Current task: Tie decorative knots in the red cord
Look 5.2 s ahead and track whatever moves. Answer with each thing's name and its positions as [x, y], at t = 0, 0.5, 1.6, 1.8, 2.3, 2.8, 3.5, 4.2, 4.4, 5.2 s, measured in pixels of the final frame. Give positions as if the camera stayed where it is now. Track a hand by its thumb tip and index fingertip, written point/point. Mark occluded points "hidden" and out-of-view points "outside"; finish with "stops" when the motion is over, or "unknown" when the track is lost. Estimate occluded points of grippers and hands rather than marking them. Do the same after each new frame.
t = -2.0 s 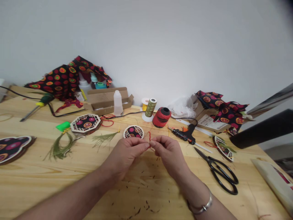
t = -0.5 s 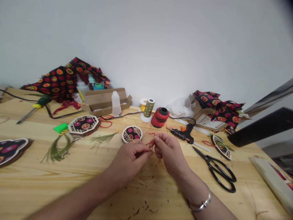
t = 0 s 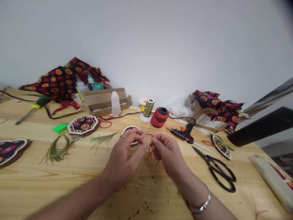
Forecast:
short red cord: [151, 145] [150, 143] [149, 145] [149, 145] [146, 140] [144, 142] [147, 142] [151, 141] [152, 142] [149, 142]
left hand: [146, 145]/[146, 145] [152, 147]/[154, 145] [150, 146]/[152, 149] [149, 145]/[151, 150] [146, 140]/[146, 144] [144, 138]/[145, 143] [147, 142]/[148, 145] [149, 145]/[150, 151] [151, 145]/[151, 150] [148, 144]/[149, 147]
right hand: [152, 138]/[154, 143] [150, 141]/[151, 146] [148, 141]/[149, 147] [148, 141]/[150, 146] [151, 142]/[150, 148] [145, 156]/[143, 157] [148, 140]/[145, 143] [149, 141]/[152, 146] [150, 140]/[153, 146] [148, 142]/[150, 146]

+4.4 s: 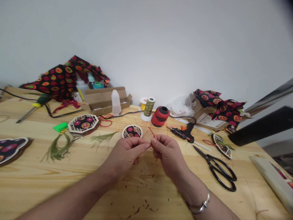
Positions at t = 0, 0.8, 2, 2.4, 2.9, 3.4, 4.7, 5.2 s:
left hand: [151, 144]/[151, 149] [149, 143]/[150, 146] [153, 151]/[153, 157] [153, 152]/[153, 159] [151, 152]/[155, 157] [149, 145]/[152, 139] [150, 145]/[151, 149] [147, 139]/[147, 143]

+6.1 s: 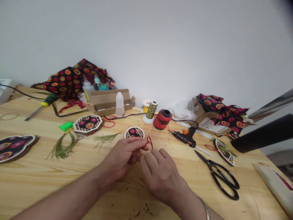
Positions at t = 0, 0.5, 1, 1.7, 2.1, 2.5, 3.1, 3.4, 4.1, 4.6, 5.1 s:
short red cord: [148, 144] [150, 143] [150, 143] [153, 145] [154, 144] [156, 145] [155, 146] [155, 144] [153, 147] [153, 146] [151, 145]
left hand: [148, 141]/[147, 146] [149, 141]/[149, 144] [151, 146]/[151, 151] [153, 147]/[151, 153] [151, 143]/[152, 148] [155, 154]/[157, 159] [149, 144]/[148, 150] [155, 150]/[157, 143] [152, 147]/[154, 149] [152, 148]/[154, 150] [151, 144]/[150, 149]
right hand: [145, 162]/[143, 163] [157, 140]/[152, 146] [148, 146]/[147, 146] [153, 143]/[154, 149] [157, 140]/[157, 147] [157, 140]/[156, 147] [155, 139]/[157, 147] [153, 143]/[154, 148] [151, 144]/[153, 148] [150, 144]/[153, 148] [155, 139]/[153, 149]

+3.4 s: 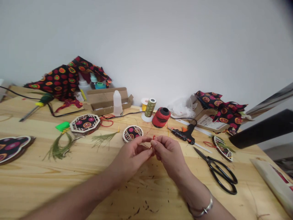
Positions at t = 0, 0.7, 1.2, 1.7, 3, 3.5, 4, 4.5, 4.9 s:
short red cord: [153, 142] [152, 145] [152, 144] [150, 143] [147, 141] [147, 144] [152, 141] [151, 142] [150, 145]
left hand: [154, 148]/[155, 141] [151, 145]/[152, 147] [151, 146]/[153, 148] [150, 142]/[149, 147] [147, 140]/[145, 142] [149, 144]/[150, 148] [150, 145]/[150, 151] [150, 145]/[150, 150] [150, 142]/[150, 146]
right hand: [151, 141]/[153, 146] [150, 142]/[152, 146] [149, 142]/[151, 146] [154, 137]/[151, 147] [143, 165]/[142, 168] [147, 142]/[148, 144] [152, 139]/[154, 146] [149, 142]/[153, 147] [152, 140]/[155, 146]

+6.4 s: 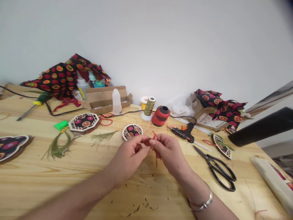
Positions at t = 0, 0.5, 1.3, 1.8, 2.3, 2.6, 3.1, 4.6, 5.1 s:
short red cord: [153, 143] [153, 143] [152, 143] [147, 139] [146, 138] [146, 140] [147, 140] [150, 141] [150, 142]
left hand: [151, 146]/[153, 140] [149, 145]/[153, 148] [150, 146]/[153, 151] [147, 138]/[148, 142] [146, 136]/[147, 140] [146, 138]/[146, 143] [147, 139]/[147, 141] [148, 142]/[149, 149] [149, 139]/[150, 145]
right hand: [150, 141]/[153, 147] [150, 141]/[154, 147] [148, 142]/[153, 146] [151, 138]/[151, 147] [152, 145]/[151, 149] [147, 155]/[145, 159] [155, 137]/[150, 141] [148, 141]/[152, 146] [153, 139]/[155, 147]

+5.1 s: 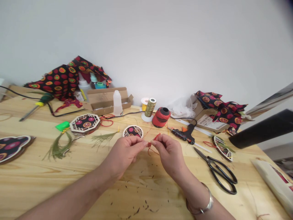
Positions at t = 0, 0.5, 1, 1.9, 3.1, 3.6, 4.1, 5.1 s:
left hand: [149, 141]/[150, 146] [154, 151]/[154, 157] [154, 153]/[154, 161] [150, 146]/[153, 141] [151, 148]/[153, 150] [148, 140]/[148, 144] [146, 138]/[148, 142] [150, 144]/[150, 149]
right hand: [153, 141]/[155, 148] [155, 139]/[156, 146] [154, 138]/[157, 144] [150, 142]/[153, 148] [150, 144]/[154, 148] [151, 141]/[152, 148] [148, 153]/[145, 155] [150, 141]/[150, 144]

